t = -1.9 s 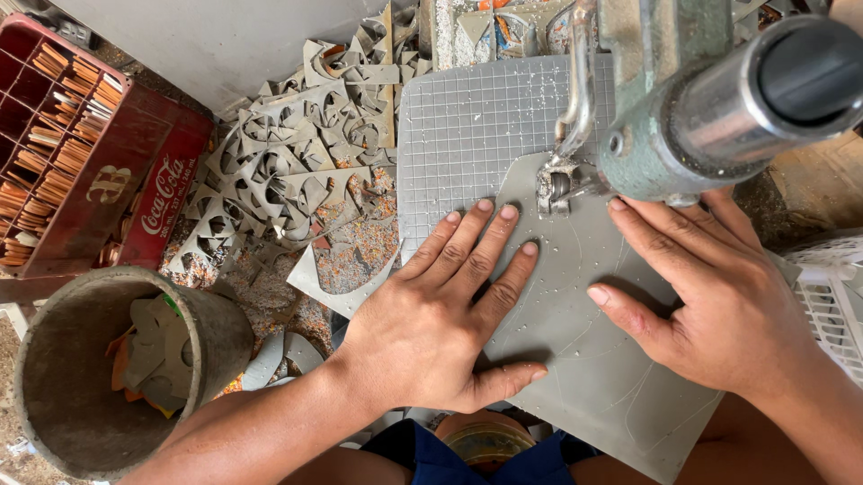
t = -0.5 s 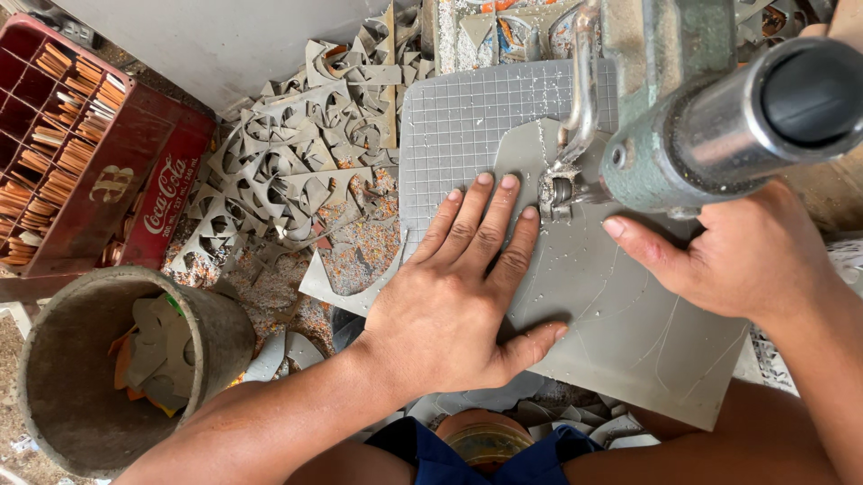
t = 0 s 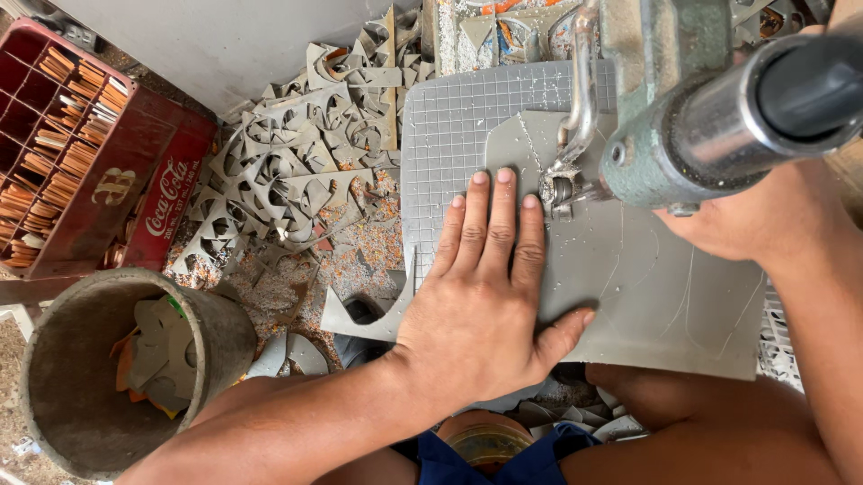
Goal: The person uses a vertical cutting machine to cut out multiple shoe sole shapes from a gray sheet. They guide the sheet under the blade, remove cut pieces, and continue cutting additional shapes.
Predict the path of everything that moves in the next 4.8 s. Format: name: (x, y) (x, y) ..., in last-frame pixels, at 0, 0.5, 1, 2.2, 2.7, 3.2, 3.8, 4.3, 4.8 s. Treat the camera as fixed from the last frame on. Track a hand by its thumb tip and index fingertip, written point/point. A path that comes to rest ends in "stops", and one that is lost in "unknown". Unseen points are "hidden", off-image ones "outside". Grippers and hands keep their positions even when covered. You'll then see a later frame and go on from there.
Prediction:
gray sheet with traced sole outlines: (607, 256) (594, 239) (583, 234) (576, 206) (575, 185) (567, 165) (558, 144) (542, 122) (530, 109)
left hand: (584, 315)/(522, 201) (524, 356)/(483, 230) (523, 353)/(478, 244) (519, 325)/(478, 219) (526, 313)/(481, 204) (535, 300)/(479, 199) (549, 282)/(480, 187) (562, 265)/(478, 182) (573, 251)/(477, 171)
right hand: (639, 182)/(654, 139) (635, 279)/(670, 178) (624, 262)/(660, 173) (625, 230)/(668, 179) (633, 205)/(654, 178) (643, 183)/(664, 152) (666, 135)/(692, 107) (661, 126)/(693, 75) (651, 124)/(684, 53)

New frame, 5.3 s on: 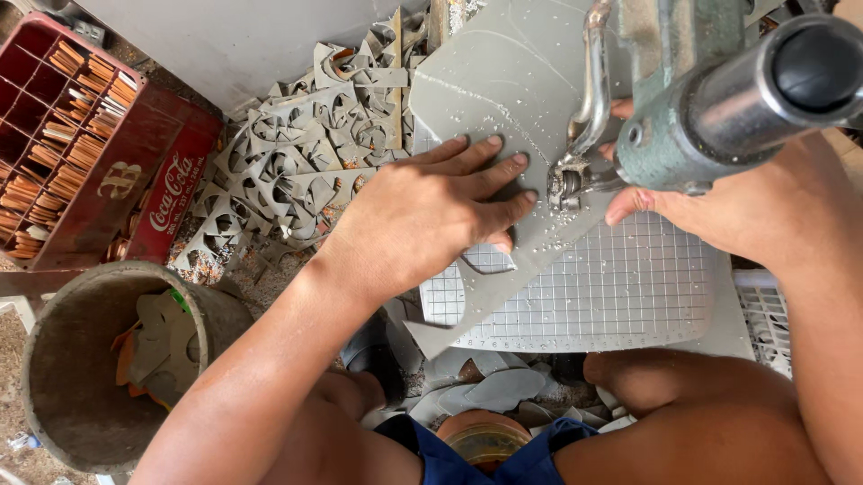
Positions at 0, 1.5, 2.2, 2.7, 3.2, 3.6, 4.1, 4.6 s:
gray sheet with traced sole outlines: (519, 101) (475, 97) (432, 105) (400, 162) (397, 169) (397, 169) (392, 162) (391, 156)
left hand: (500, 245)/(522, 198) (528, 237)/(497, 157) (533, 243)/(469, 177) (501, 313)/(486, 230) (525, 322)/(492, 235) (533, 317)/(495, 231) (536, 311)/(498, 224) (540, 306)/(499, 216)
right hand: (614, 210)/(622, 158) (638, 206)/(667, 196) (571, 307)/(599, 231) (649, 289)/(625, 236) (656, 272)/(631, 224) (656, 257)/(634, 216) (656, 244)/(639, 202) (657, 236)/(640, 191)

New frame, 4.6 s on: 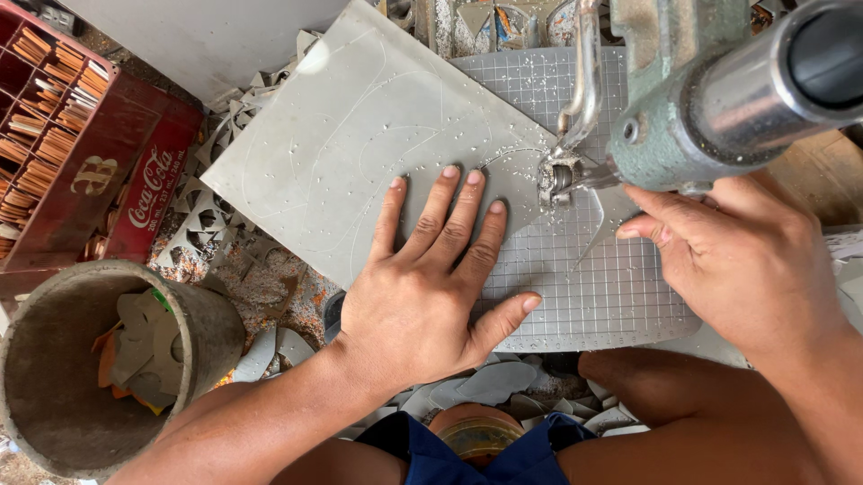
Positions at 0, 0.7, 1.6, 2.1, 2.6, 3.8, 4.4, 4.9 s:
gray sheet with traced sole outlines: (378, 148) (383, 114) (629, 163) (615, 202) (610, 199) (609, 189) (613, 179) (613, 165)
left hand: (532, 301)/(490, 210) (496, 235)/(492, 164) (540, 278)/(528, 234) (489, 305)/(495, 282) (511, 302)/(499, 280) (520, 281)/(521, 245) (524, 271)/(525, 232) (520, 255)/(523, 218)
right hand: (650, 228)/(633, 182) (641, 192)/(613, 181) (541, 390)/(541, 331) (606, 304)/(636, 182) (594, 300)/(636, 175) (602, 280)/(643, 175) (604, 261)/(644, 158) (595, 256)/(644, 149)

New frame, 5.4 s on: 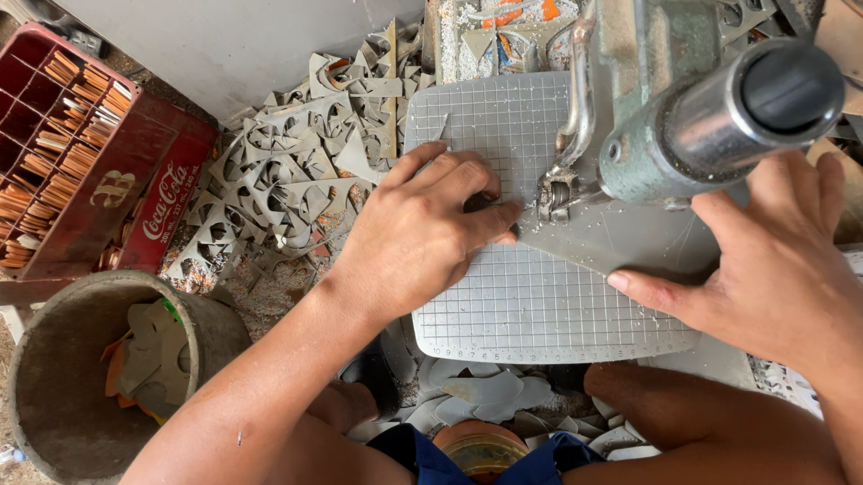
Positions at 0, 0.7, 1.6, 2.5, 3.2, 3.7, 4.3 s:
gray sheet with traced sole outlines: (647, 209) (677, 224) (669, 236) (647, 247) (571, 331) (531, 313) (535, 298)
left hand: (509, 248)/(516, 216) (495, 205)/(502, 183) (506, 178)/(516, 138) (492, 165)/(517, 147) (502, 294)/(489, 239) (558, 479)/(505, 306) (581, 448)/(534, 302)
right hand: (620, 293)/(682, 203) (573, 299)/(641, 198) (564, 283)/(626, 189) (591, 317)/(615, 195) (591, 378)/(592, 288) (562, 367)/(557, 313) (572, 344)/(574, 286)

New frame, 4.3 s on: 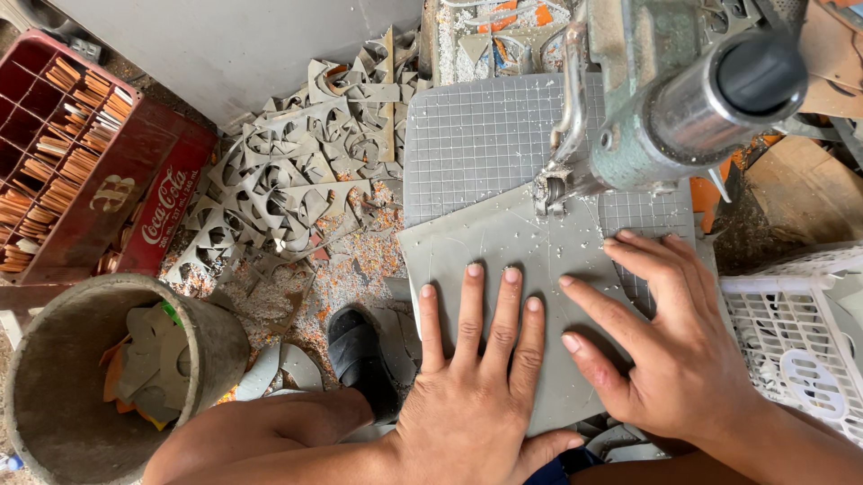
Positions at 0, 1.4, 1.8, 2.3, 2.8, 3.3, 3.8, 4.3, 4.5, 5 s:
gray sheet with traced sole outlines: (533, 296) (542, 264) (548, 249) (556, 242) (547, 229) (542, 220) (543, 205) (541, 190) (541, 183) (538, 162)
right hand: (569, 340)/(571, 283) (597, 278)/(590, 245) (591, 281)/(590, 232) (625, 349)/(605, 235) (582, 346)/(604, 236) (567, 344)/(597, 233) (566, 328)/(596, 224) (560, 318)/(593, 210) (558, 310)/(591, 206) (559, 294)/(594, 205)

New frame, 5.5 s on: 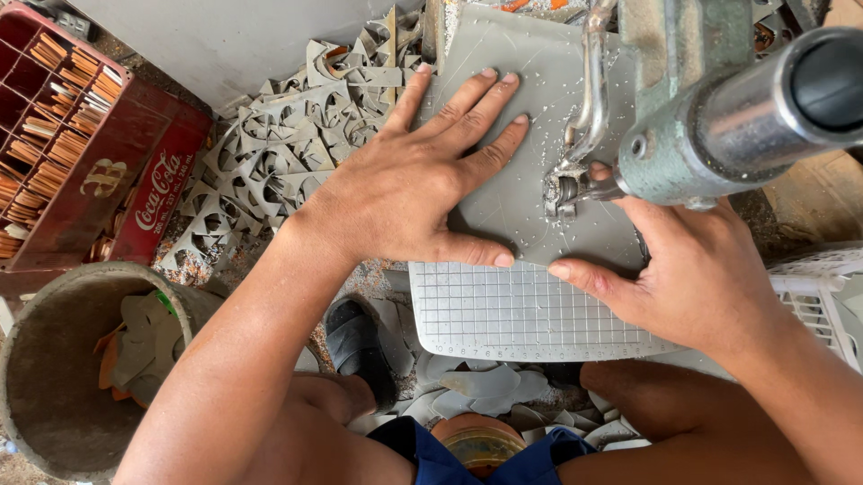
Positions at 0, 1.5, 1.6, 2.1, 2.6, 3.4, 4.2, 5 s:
gray sheet with traced sole outlines: (553, 135) (561, 102) (561, 102) (545, 110) (565, 105) (639, 129) (659, 188) (717, 227)
left hand: (512, 274)/(517, 125) (504, 202)/(519, 115) (505, 193)/(515, 107) (538, 277)/(511, 194) (536, 244)/(518, 165) (526, 258)/(519, 187) (566, 330)/(551, 234) (559, 313)/(526, 219)
right hand: (559, 280)/(598, 189) (542, 240)/(616, 157) (543, 243)/(620, 152) (629, 281)/(615, 149) (603, 273)/(604, 177) (564, 256)/(614, 144) (636, 230)/(635, 144) (603, 257)/(664, 174)

